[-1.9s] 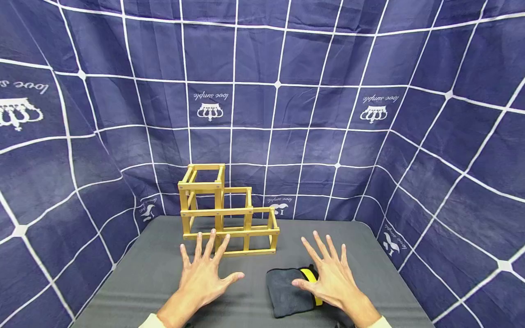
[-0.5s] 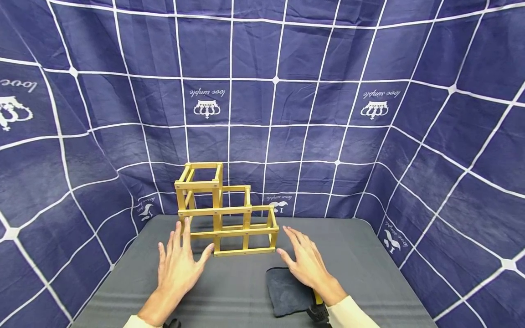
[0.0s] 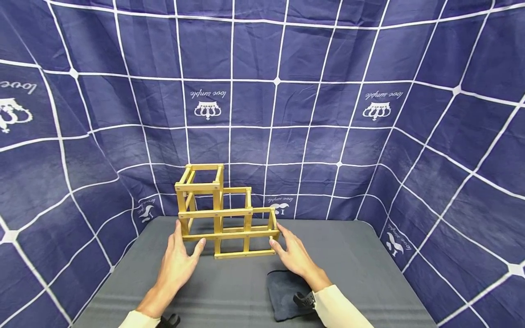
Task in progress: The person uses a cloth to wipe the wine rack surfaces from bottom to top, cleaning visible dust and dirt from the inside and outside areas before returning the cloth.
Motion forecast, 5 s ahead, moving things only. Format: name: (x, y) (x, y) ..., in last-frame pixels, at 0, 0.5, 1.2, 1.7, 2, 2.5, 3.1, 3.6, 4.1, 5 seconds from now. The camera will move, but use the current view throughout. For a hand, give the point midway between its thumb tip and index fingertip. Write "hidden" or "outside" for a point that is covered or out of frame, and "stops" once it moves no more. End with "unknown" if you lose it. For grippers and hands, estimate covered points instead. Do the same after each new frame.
stepped wooden wine rack: (223, 215) (227, 217) (244, 221) (256, 222) (261, 222) stops
dark gray and yellow cloth: (293, 293) (293, 293) (293, 293) (293, 293) (293, 293) (293, 293) (293, 294) (286, 289) (262, 278) (304, 272)
left hand: (182, 233) (187, 234) (201, 238) (212, 239) (216, 238) (216, 233) (218, 220) (219, 224) stops
right hand: (271, 234) (276, 235) (294, 239) (306, 239) (311, 241) (292, 264) (281, 304) (275, 287) (250, 275) (298, 267)

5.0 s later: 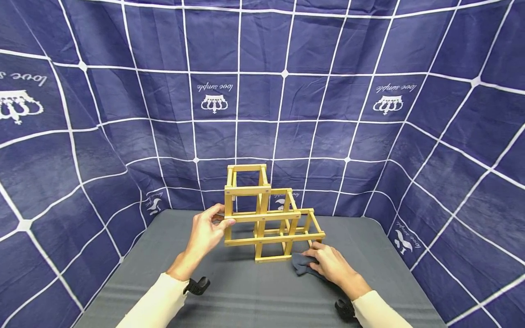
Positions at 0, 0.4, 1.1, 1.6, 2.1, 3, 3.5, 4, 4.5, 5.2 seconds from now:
dark gray and yellow cloth: (309, 268) (304, 267) (268, 264) (267, 266) (271, 263) (296, 258) (294, 263) (298, 257) (324, 258) (323, 262)
right hand: (303, 263) (297, 262) (260, 259) (261, 260) (262, 256) (291, 254) (291, 259) (294, 254) (319, 254) (320, 260)

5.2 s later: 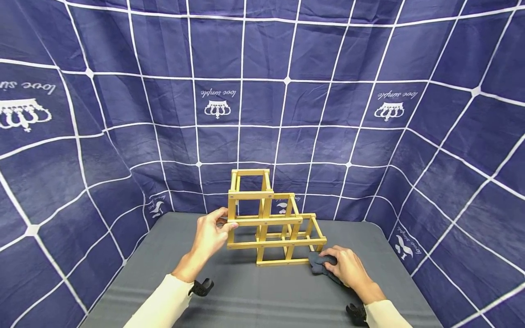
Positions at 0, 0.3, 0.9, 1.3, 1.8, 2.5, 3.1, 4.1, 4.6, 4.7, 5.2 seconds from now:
dark gray and yellow cloth: (324, 266) (325, 256) (323, 263) (320, 251) (286, 256) (238, 262) (245, 262) (333, 253) (315, 248) (309, 246) (299, 243)
right hand: (321, 264) (323, 256) (319, 260) (320, 245) (283, 251) (235, 255) (244, 255) (334, 246) (317, 239) (313, 236) (300, 232)

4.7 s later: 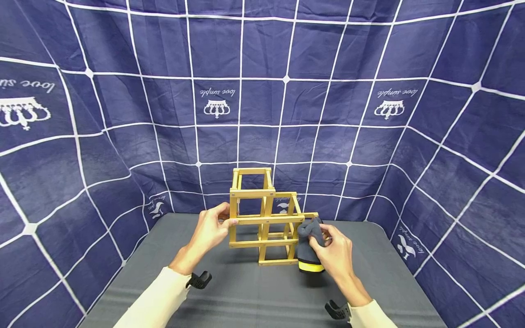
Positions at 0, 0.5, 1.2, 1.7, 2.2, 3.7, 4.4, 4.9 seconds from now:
dark gray and yellow cloth: (309, 245) (300, 242) (299, 249) (297, 246) (278, 248) (269, 252) (264, 246) (267, 250)
right hand: (313, 235) (300, 231) (296, 242) (301, 241) (283, 245) (266, 240) (264, 235) (267, 239)

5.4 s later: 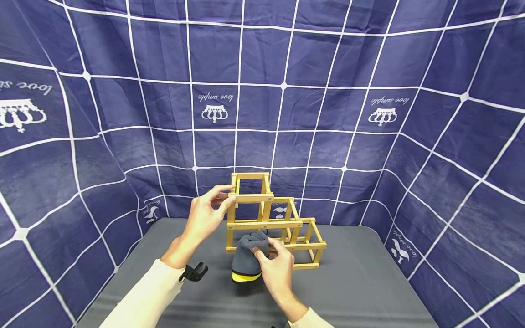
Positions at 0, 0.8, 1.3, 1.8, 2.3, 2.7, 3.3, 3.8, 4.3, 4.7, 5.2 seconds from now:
dark gray and yellow cloth: (249, 256) (231, 256) (248, 257) (237, 245) (278, 242) (297, 239) (243, 242) (278, 224) (272, 234) (274, 224) (256, 234)
right hand: (252, 246) (228, 247) (247, 248) (236, 235) (281, 229) (300, 227) (241, 232) (279, 211) (273, 220) (276, 209) (256, 223)

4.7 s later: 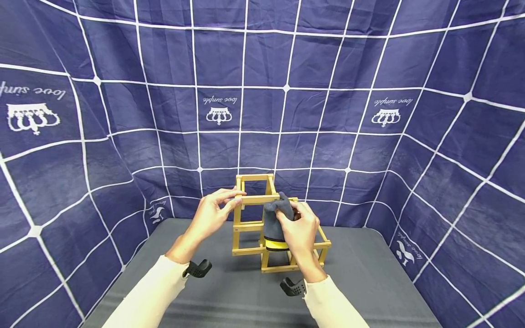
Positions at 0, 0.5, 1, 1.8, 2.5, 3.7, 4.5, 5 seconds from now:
dark gray and yellow cloth: (276, 224) (259, 233) (240, 230) (239, 232) (243, 218) (252, 216) (308, 232) (319, 245)
left hand: (239, 199) (238, 198) (236, 197) (236, 197) (231, 195) (232, 194) (251, 216) (290, 229)
right hand: (278, 209) (259, 223) (242, 215) (241, 217) (244, 207) (253, 204) (315, 219) (327, 232)

